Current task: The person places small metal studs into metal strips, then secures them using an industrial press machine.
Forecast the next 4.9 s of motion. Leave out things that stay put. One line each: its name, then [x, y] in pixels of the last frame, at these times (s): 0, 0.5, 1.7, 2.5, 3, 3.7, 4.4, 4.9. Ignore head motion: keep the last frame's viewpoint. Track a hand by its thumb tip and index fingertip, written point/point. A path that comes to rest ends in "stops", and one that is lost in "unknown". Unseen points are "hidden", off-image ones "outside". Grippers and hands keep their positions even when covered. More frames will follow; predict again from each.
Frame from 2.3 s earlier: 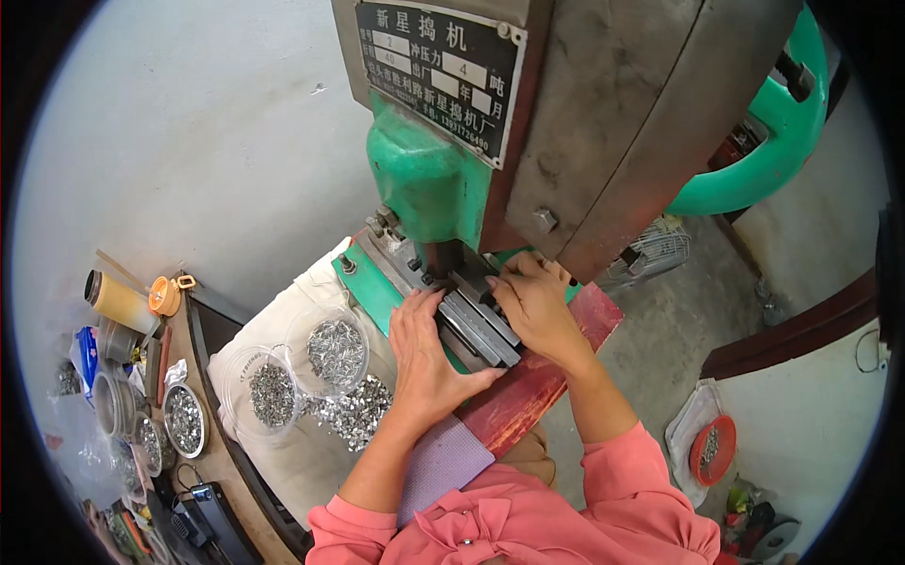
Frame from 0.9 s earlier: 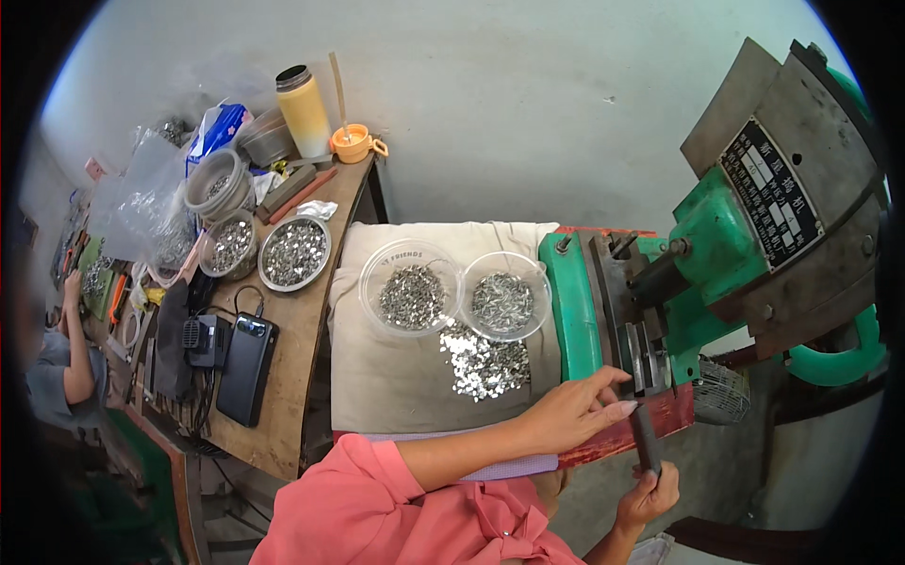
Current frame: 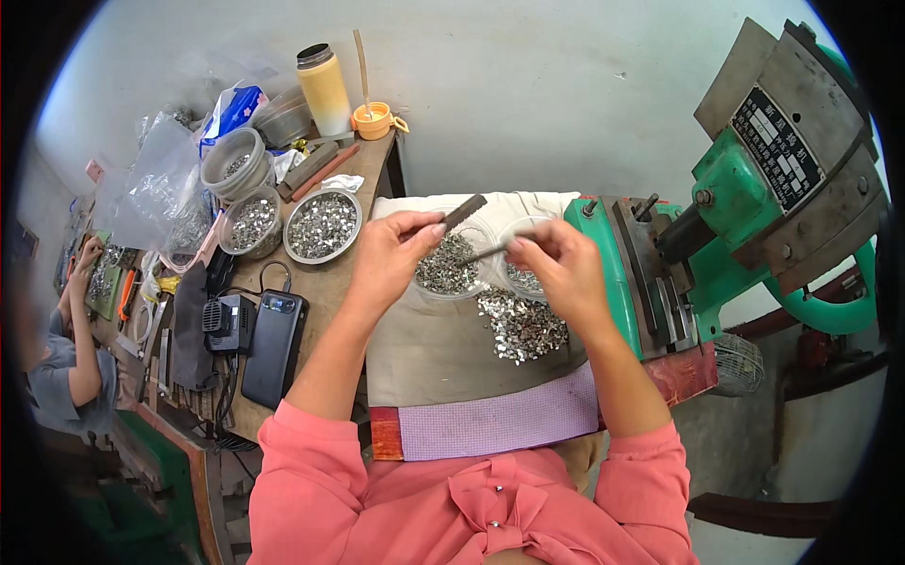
dark perforated metal strip: [452, 219] [497, 416] [480, 409] stops
plain gray metal strip: [495, 251] [587, 390] [594, 390] stops
left hand: [438, 230]/[439, 218] [487, 417]/[487, 428] [440, 389]/[434, 382] [515, 310]/[509, 301] [478, 364]/[492, 341] [453, 369]/[456, 354] [444, 379]/[443, 363] [437, 392]/[438, 381]
right hand: [510, 244]/[514, 247] [616, 382]/[615, 395] [514, 316]/[523, 308] [479, 387]/[482, 351] [512, 383]/[512, 353] [502, 380]/[501, 367] [506, 382]/[503, 370] [493, 379]/[493, 370]

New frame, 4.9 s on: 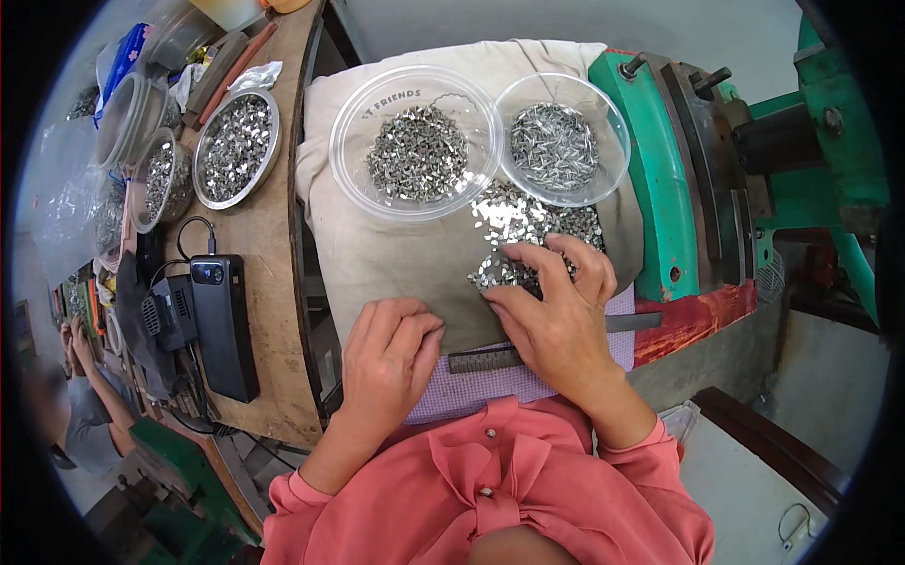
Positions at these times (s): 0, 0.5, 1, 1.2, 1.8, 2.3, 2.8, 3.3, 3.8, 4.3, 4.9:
left hand: [430, 334]/[430, 325] [448, 377]/[447, 366] [452, 375]/[448, 363] [461, 375]/[454, 360] [465, 374]/[458, 357] [457, 315]/[462, 287] [448, 316]/[448, 300] [443, 322]/[446, 306] [453, 321]/[455, 304] [435, 336]/[435, 327] [459, 370]/[459, 363]
right hand: [503, 310]/[502, 300] [485, 356]/[493, 353] [503, 305]/[499, 299] [488, 304]/[489, 298] [500, 357]/[500, 354] [510, 318]/[503, 296] [513, 318]/[511, 309] [492, 314]/[495, 307] [508, 335]/[510, 330] [505, 330]/[506, 321] [480, 301]/[483, 299]

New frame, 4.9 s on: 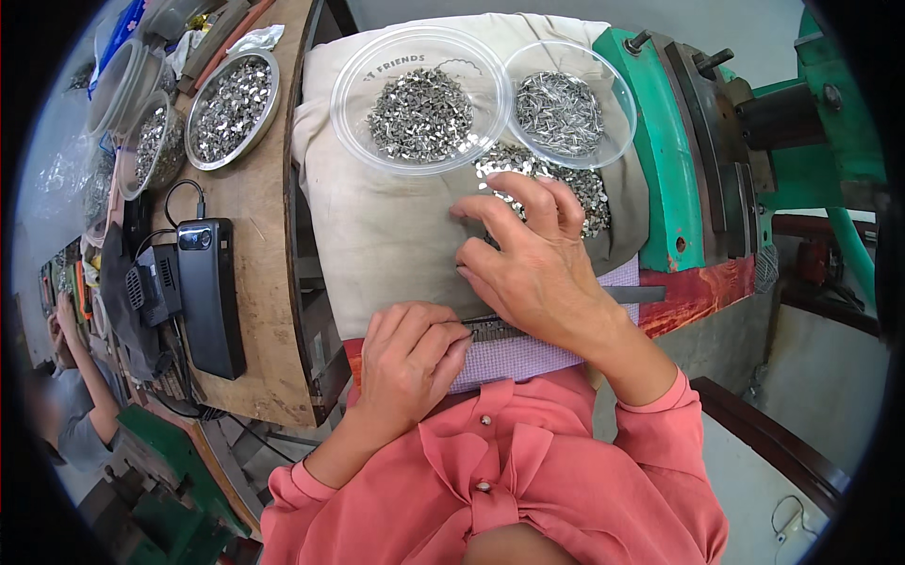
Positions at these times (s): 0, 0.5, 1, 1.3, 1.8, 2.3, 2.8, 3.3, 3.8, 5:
dark perforated metal strip: [491, 329] [491, 329] [491, 329] [491, 329] [491, 329] [491, 329] [491, 329] [491, 329] [517, 327] [513, 331]
left hand: [458, 344]/[459, 335] [461, 344]/[457, 329] [458, 341]/[455, 327] [475, 339]/[473, 322] [480, 341]/[476, 329] [483, 341]/[479, 329] [486, 353]/[476, 330] [512, 346]/[510, 327] [513, 352]/[502, 322] [477, 356]/[477, 329]
right hand: [482, 269]/[485, 266] [520, 338]/[527, 334] [526, 326]/[530, 317] [515, 279]/[516, 271] [528, 305]/[536, 301] [540, 311]/[542, 303] [524, 278]/[536, 274] [550, 295]/[556, 289] [535, 346]/[539, 335] [509, 279]/[507, 270]

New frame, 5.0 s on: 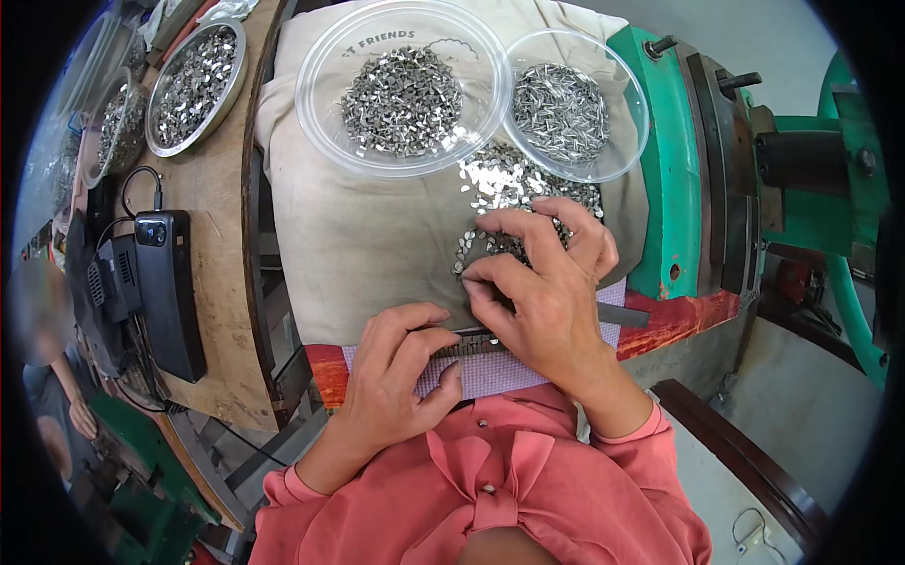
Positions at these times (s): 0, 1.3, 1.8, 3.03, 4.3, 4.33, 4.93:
left hand: [446, 366]/[447, 340] [441, 312]/[435, 302] [448, 360]/[449, 351] [489, 356]/[494, 347] [446, 356]/[448, 346] stops
right hand: [486, 287]/[485, 278] [501, 303]/[503, 295] [490, 302]/[490, 292] [529, 315]/[533, 301] [531, 345]/[541, 341] [529, 346]/[539, 342] [528, 343]/[531, 343]

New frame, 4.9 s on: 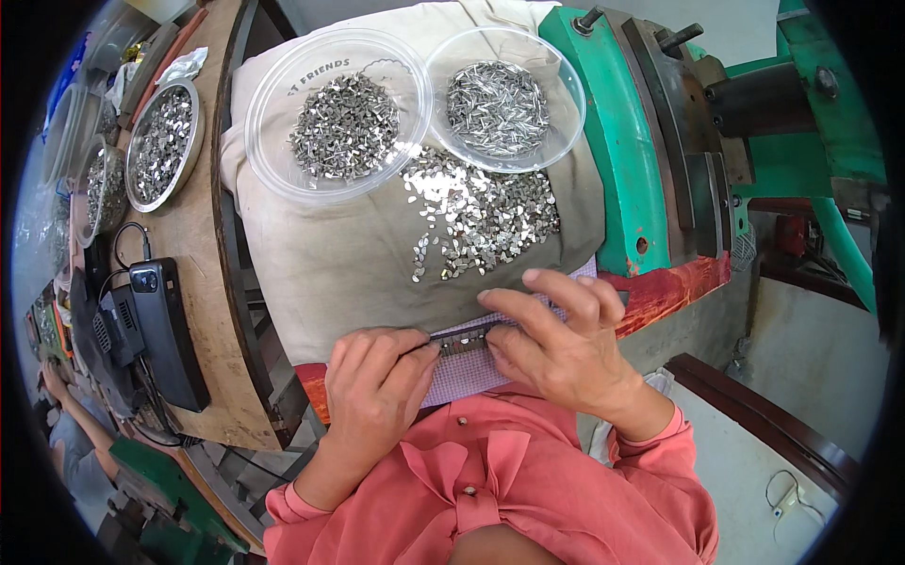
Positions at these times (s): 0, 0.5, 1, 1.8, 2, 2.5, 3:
left hand: [428, 364]/[429, 353] [426, 364]/[427, 355] [435, 368]/[425, 353] [456, 355]/[458, 344] [456, 358]/[453, 345] [446, 360]/[447, 347] [449, 359]/[446, 344]
right hand: [504, 340]/[507, 339] [496, 304]/[490, 299] [499, 307]/[509, 298] [511, 346]/[518, 339] [505, 342]/[507, 337] [509, 348]/[513, 340] [510, 346]/[515, 341]

